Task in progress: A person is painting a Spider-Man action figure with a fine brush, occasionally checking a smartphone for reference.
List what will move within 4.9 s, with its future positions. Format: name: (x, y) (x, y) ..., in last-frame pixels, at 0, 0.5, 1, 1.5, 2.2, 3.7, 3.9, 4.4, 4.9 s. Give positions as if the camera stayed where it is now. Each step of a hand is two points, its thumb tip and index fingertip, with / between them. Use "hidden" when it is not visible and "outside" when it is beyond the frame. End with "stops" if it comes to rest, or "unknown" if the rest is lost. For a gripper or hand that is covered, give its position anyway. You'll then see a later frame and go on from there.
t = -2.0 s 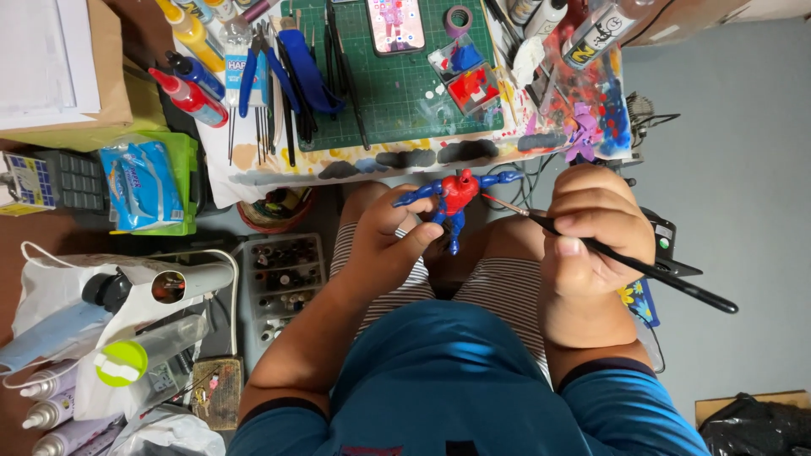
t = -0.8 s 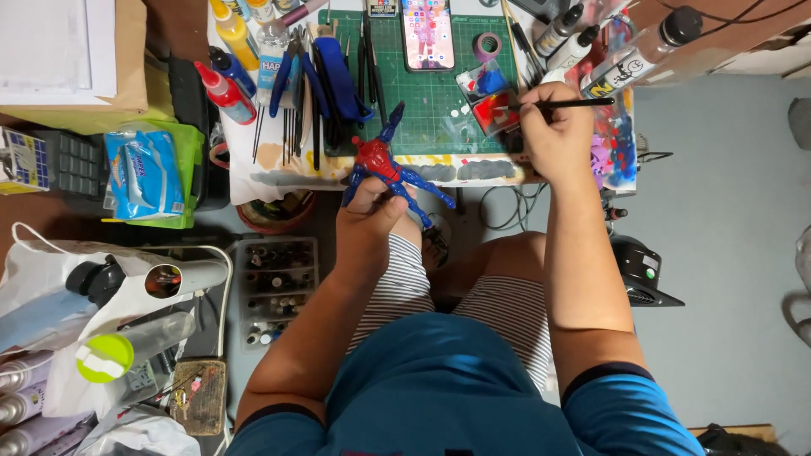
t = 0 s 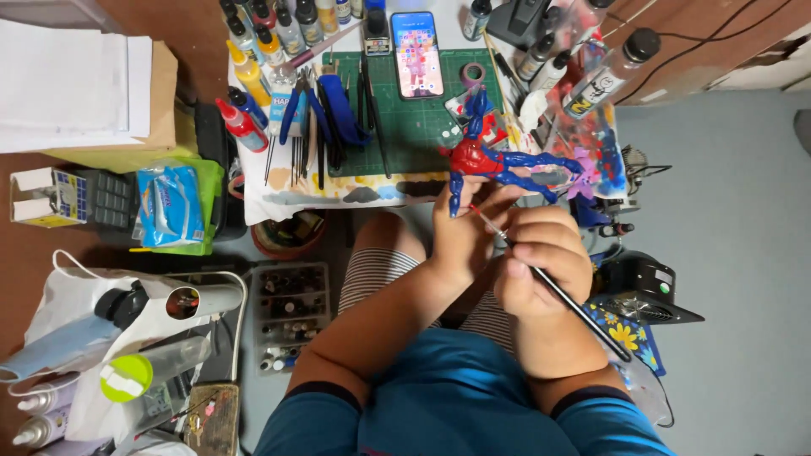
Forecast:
red and blue Spider-Man action figure: (480, 160) (499, 166) (496, 168) (496, 170) (495, 172) (498, 171) (498, 171) (498, 170) (490, 167)
fine paintbrush with long black handle: (551, 285) (557, 274) (545, 267) (551, 270) (551, 271) (552, 271) (551, 269) (557, 273) (558, 270)
right hand: (509, 261)/(515, 254) (518, 246)/(526, 240) (504, 236)/(511, 233) (507, 234)/(513, 231) (507, 236)/(512, 233) (509, 237)/(513, 234) (509, 234)/(514, 232) (514, 236)/(518, 234) (522, 247)/(525, 241)

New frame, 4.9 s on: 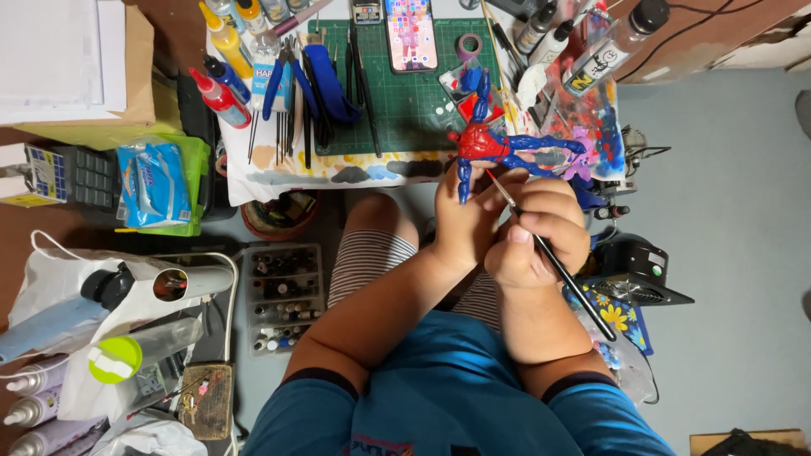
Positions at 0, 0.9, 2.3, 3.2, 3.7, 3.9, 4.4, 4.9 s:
red and blue Spider-Man action figure: (484, 144) (479, 152) (511, 186) (509, 195) (513, 189) (519, 176) (521, 178) (523, 183)
fine paintbrush with long black handle: (550, 253) (577, 240) (574, 228) (573, 230) (575, 225) (580, 215) (585, 221) (587, 228)
left hand: (518, 174)/(500, 166) (497, 195)/(494, 191) (480, 193)/(477, 183) (477, 202)/(476, 201) (482, 200)/(481, 192) (491, 219)/(481, 199) (512, 226)/(508, 215) (518, 224)/(516, 218)
right hand: (514, 229)/(517, 223) (553, 190)/(576, 179) (523, 208)/(556, 206) (522, 214)/(553, 212) (525, 209)/(556, 207) (530, 200)/(561, 198) (530, 207)/(565, 208) (532, 210)/(571, 209)

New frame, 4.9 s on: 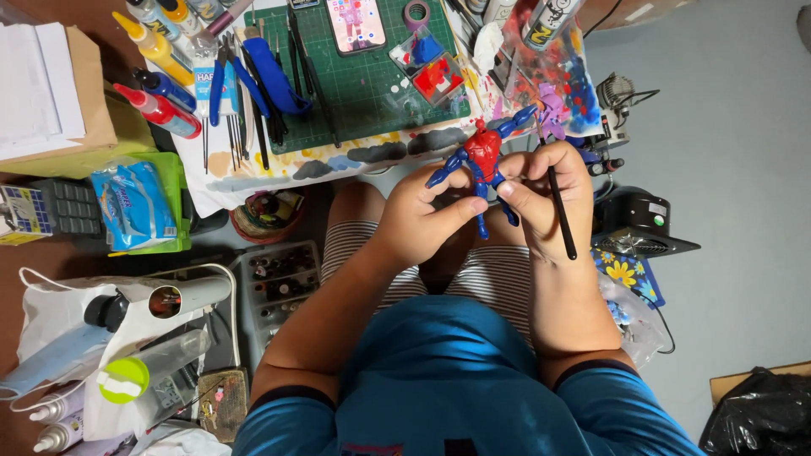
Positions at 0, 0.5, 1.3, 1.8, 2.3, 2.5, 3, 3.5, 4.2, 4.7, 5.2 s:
red and blue Spider-Man action figure: (483, 155) (481, 153) (471, 146) (499, 127) (497, 133) stops
fine paintbrush with long black handle: (556, 193) (554, 190) (608, 200) (587, 267) (561, 258) (561, 253) (554, 250) stops
left hand: (482, 199)/(479, 192) (487, 203)/(479, 194) (488, 189)/(472, 186) (530, 167)/(514, 154) (547, 165)/(534, 160) (545, 162)/(532, 156) stops
right hand: (498, 182)/(538, 174) (500, 179)/(535, 175) (586, 167)/(581, 163) (556, 261)/(587, 252) (528, 232)/(540, 225) (524, 223)/(536, 217) (517, 217)/(528, 215) stops

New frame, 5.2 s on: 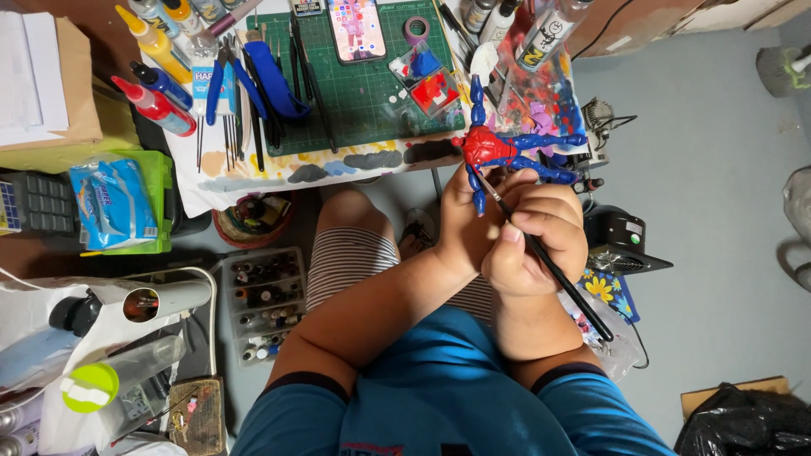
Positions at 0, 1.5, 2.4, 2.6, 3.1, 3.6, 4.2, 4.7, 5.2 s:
red and blue Spider-Man action figure: (489, 148) (486, 148) (487, 147) (488, 147) (488, 147) (487, 150) (485, 135) (439, 129) (399, 103)
fine paintbrush with long black handle: (541, 253) (548, 255) (551, 257) (550, 256) (549, 256) (551, 260) (589, 287) (636, 278) (595, 226)
left hand: (529, 176)/(518, 169) (528, 179)/(516, 172) (525, 180)/(512, 171) (526, 181)/(513, 172) (527, 181)/(514, 172) (523, 183)/(510, 173) (512, 179)/(500, 170) (438, 170)/(424, 172) (393, 136)/(394, 131)
right hand: (506, 222)/(516, 219) (516, 222)/(523, 222) (518, 224)/(526, 224) (517, 223)/(525, 223) (516, 221)/(522, 222) (519, 226)/(525, 226) (566, 270)/(576, 262) (611, 256)/(618, 253) (563, 202)/(568, 201)

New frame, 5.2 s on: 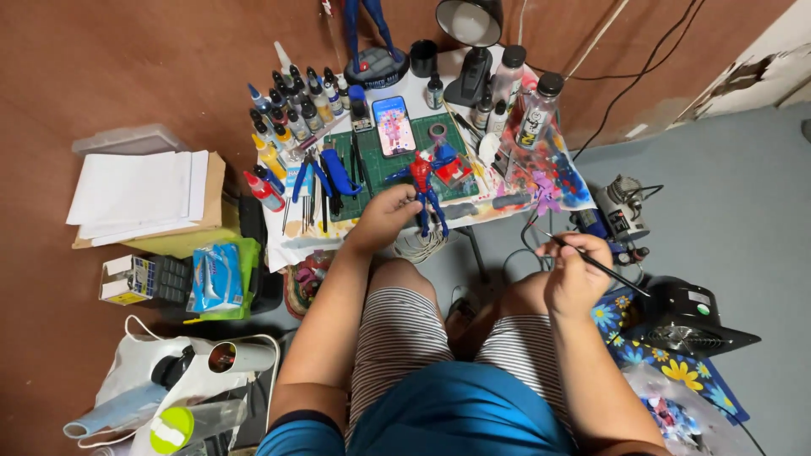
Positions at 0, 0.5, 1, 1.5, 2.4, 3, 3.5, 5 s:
red and blue Spider-Man action figure: (422, 181) (417, 181) (414, 177) (348, 204) (311, 195) (321, 198) (373, 196) (421, 194)
fine paintbrush with long black handle: (597, 263) (561, 240) (560, 240) (453, 225) (402, 178) (423, 201) (448, 229) (476, 235)
left hand: (419, 204)/(420, 201) (413, 206)/(413, 207) (413, 207)/(411, 203) (364, 230)/(359, 227) (323, 227)/(323, 223) (330, 229)/(329, 226) (376, 227)/(374, 227) (409, 234)/(408, 225)
right hand: (565, 246)/(569, 244) (538, 230)/(540, 225) (537, 231)/(540, 225) (440, 192)/(437, 188) (391, 194)/(390, 177) (400, 191)/(407, 185) (408, 229)/(425, 218) (435, 229)/(461, 220)

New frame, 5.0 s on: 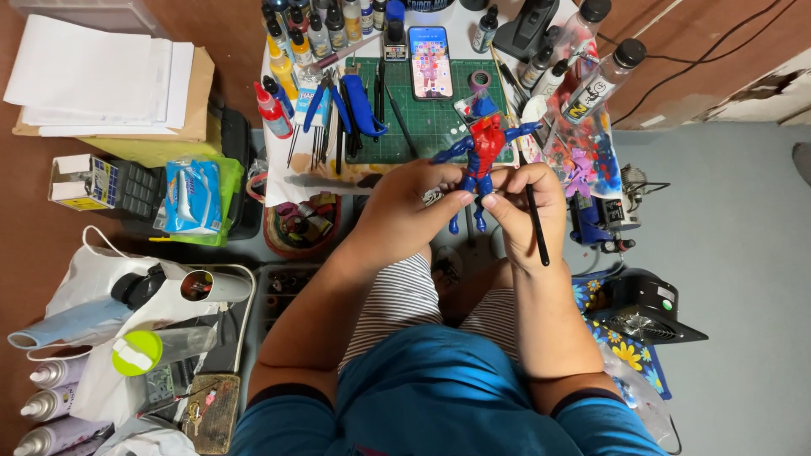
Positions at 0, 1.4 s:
red and blue Spider-Man action figure: (485, 151) (497, 130)
left hand: (468, 196)/(467, 185) (505, 164)/(487, 154)
right hand: (485, 193)/(519, 189) (503, 158)/(515, 187)

